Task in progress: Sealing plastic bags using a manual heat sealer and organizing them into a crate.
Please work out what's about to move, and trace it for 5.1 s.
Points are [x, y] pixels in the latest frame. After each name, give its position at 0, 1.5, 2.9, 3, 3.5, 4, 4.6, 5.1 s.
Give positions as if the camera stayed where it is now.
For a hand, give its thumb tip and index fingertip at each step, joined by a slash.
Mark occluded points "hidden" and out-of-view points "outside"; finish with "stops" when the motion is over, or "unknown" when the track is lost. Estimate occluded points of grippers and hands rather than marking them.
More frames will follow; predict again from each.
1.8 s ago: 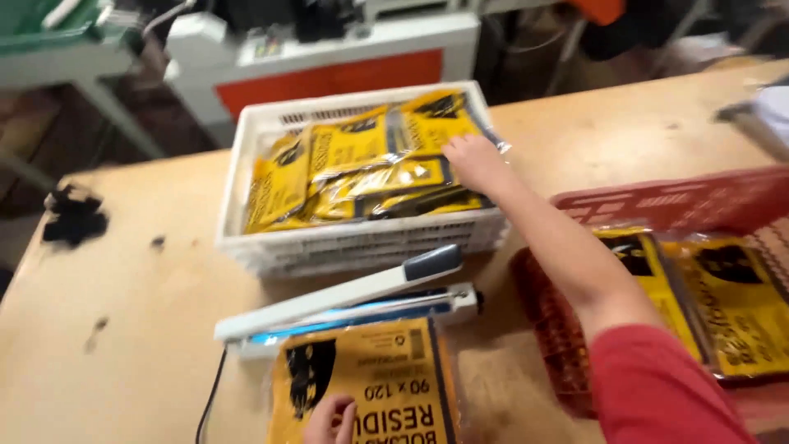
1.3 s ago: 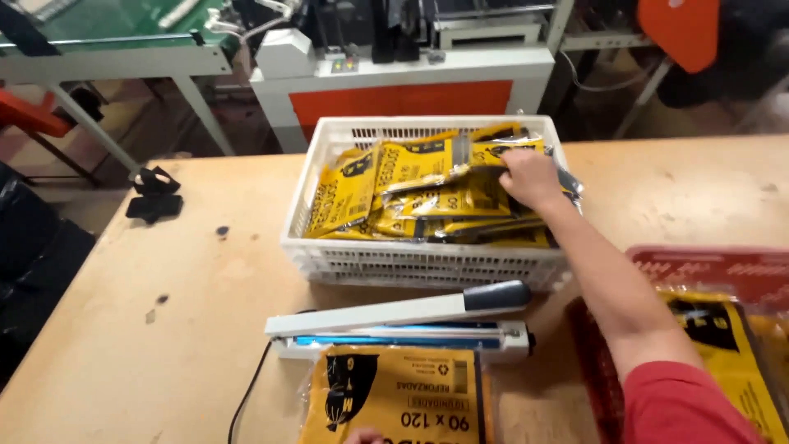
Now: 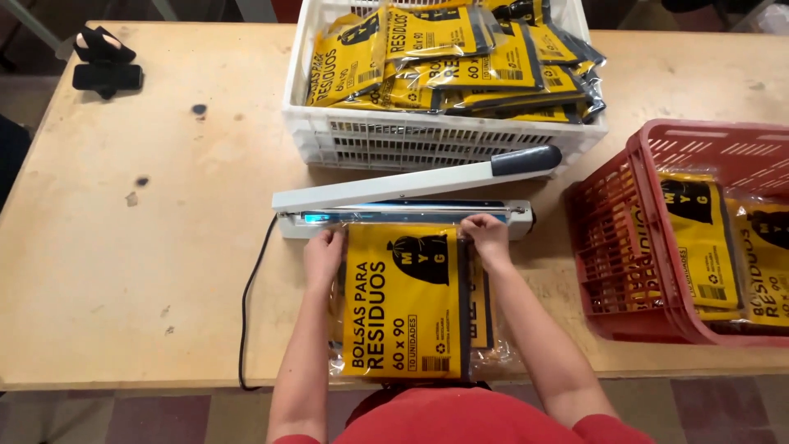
white heat sealer with lever arm: [413, 189] [404, 202] [407, 199] [411, 191] stops
yellow 60x90 trash bag pack: [404, 300] [400, 292] [405, 286] [404, 286] [388, 291] [395, 303] [440, 286] [592, 270]
left hand: [346, 232]/[349, 240] [345, 242]/[349, 252] [383, 282]/[367, 277] [381, 284]/[365, 276] [353, 304]/[334, 285] [298, 266]/[297, 260] [321, 271]/[323, 276] [358, 277]/[359, 284]
right hand: [462, 224]/[462, 221] [411, 187]/[430, 197] [418, 173]/[426, 174] [428, 173]/[430, 170] [433, 271]/[434, 261] [441, 276]/[438, 268] [539, 286]/[534, 278] unknown

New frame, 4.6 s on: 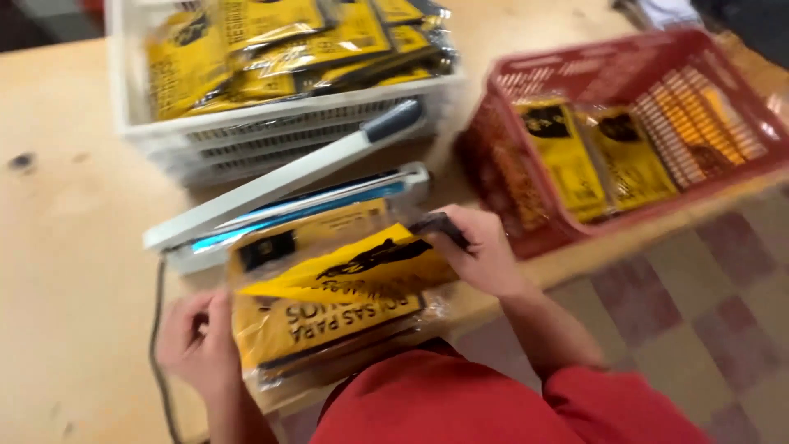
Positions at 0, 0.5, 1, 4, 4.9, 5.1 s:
yellow 60x90 trash bag pack: [351, 265] [479, 210] [603, 157] stops
left hand: [216, 293]/[219, 297] [260, 285]/[263, 292] [302, 298]/[308, 297] [280, 265]/[280, 261] [260, 247]/[267, 254] [258, 245]/[264, 251]

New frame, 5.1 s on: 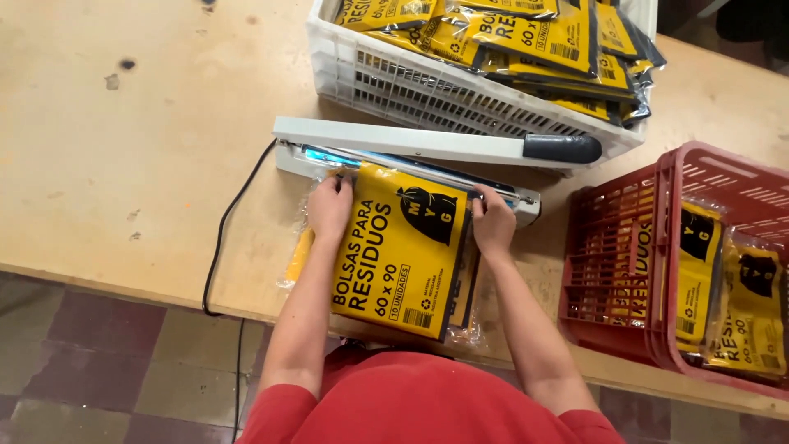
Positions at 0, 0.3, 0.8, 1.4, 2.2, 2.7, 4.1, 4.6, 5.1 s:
white heat sealer with lever arm: [429, 148] [429, 148] [423, 154] [416, 164] [417, 167] [420, 161] [435, 149] stops
left hand: [349, 180]/[349, 187] [349, 179]/[349, 184] [345, 179]/[347, 185] [368, 195]/[354, 196] [377, 209]/[355, 204] [381, 218]/[355, 206] [342, 188]/[338, 186] [356, 173]/[349, 170] [348, 166]/[339, 167]
right hand: [476, 199]/[475, 187] [475, 197]/[474, 186] [429, 136]/[449, 144] [428, 152]/[444, 159] [431, 151]/[444, 159] [444, 139]/[450, 135] [436, 256]/[443, 244] [463, 204]/[465, 205] [470, 193]/[473, 188]

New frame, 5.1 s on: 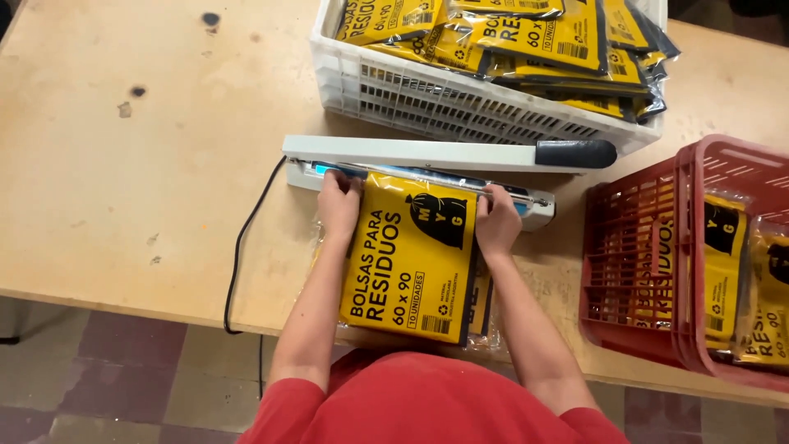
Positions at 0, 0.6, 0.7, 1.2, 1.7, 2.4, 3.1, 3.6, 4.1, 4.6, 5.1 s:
white heat sealer with lever arm: [444, 158] [433, 166] [427, 171] [424, 176] [425, 176] [425, 173] [438, 165] stops
yellow 60x90 trash bag pack: [411, 259] [412, 258] [413, 261] [412, 265] [414, 262] [414, 262] [407, 265] [409, 265] outside [734, 279] [734, 279]
yellow 60x90 trash bag pack: [388, 17] [388, 17] [388, 17] [388, 17] [388, 17] [388, 17] [388, 17] [388, 17] [388, 17] [388, 17] outside
left hand: [357, 180]/[349, 182] [354, 182]/[346, 185] [354, 182]/[346, 187] [382, 232]/[362, 227] [387, 241]/[365, 236] [388, 240]/[364, 236] [375, 245]/[375, 243] [340, 271]/[337, 278] [351, 263]/[355, 269] [354, 273]/[359, 274] [336, 276]/[341, 280]
right hand: [481, 200]/[484, 195] [437, 148]/[454, 159] [436, 155]/[451, 166] [439, 160]/[451, 165] [439, 160]/[451, 165] [440, 157]/[449, 163] [456, 229]/[480, 208] [476, 271]/[479, 254] outside [518, 35]/[493, 32] outside

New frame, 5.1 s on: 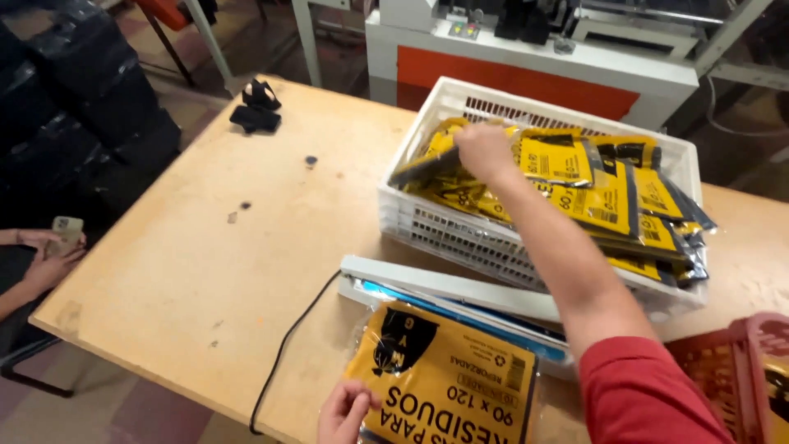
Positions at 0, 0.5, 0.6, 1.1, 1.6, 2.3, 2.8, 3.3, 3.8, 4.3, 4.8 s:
yellow 60x90 trash bag pack: [444, 158] [414, 405] [407, 426] [428, 443] [427, 423] [439, 398] [437, 393] [432, 397] [435, 382] [437, 385] [435, 400]
left hand: [367, 394]/[371, 401] [380, 328]/[384, 321] [392, 358]/[388, 338] [363, 342]/[395, 327] [393, 334]/[395, 336] [398, 312]/[395, 315] [396, 310]/[393, 314] [401, 327]/[394, 344] [410, 350]/[393, 358] [411, 352]/[392, 354] [413, 356]/[393, 349]
right hand: [465, 145]/[466, 152] outside outside [483, 397]/[490, 384] [513, 367]/[513, 370] [514, 341]/[520, 339] [473, 287]/[489, 298] [469, 293]/[486, 292] [471, 292]/[489, 293] [469, 292]/[485, 295] [482, 284]/[489, 272]

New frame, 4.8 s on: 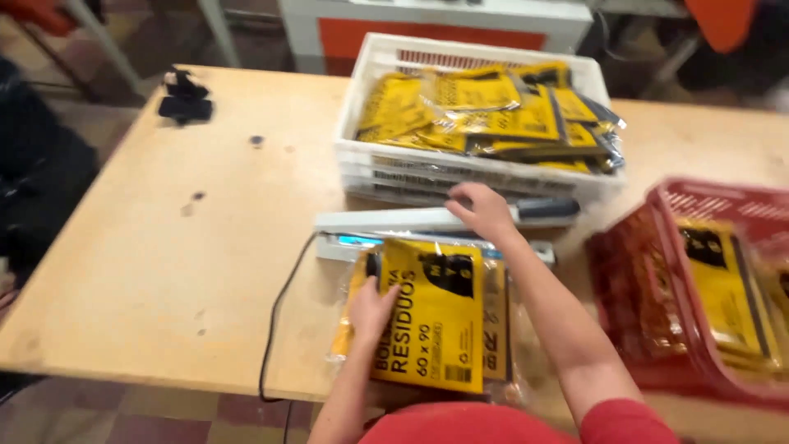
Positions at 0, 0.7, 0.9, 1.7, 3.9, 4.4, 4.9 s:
yellow 60x90 trash bag pack: [429, 314] [425, 317] [428, 319] outside hidden hidden hidden
yellow 60x90 trash bag pack: hidden hidden hidden hidden hidden [399, 318] [453, 312]
left hand: [401, 287]/[382, 288] [375, 316]/[374, 309] [378, 316]/[374, 315] [393, 318]/[394, 308] [301, 307]/[375, 268] [393, 326]/[393, 301] [410, 279]/[406, 268]
right hand: [449, 205]/[452, 195] [491, 257]/[487, 257] [508, 254]/[502, 268] outside unknown

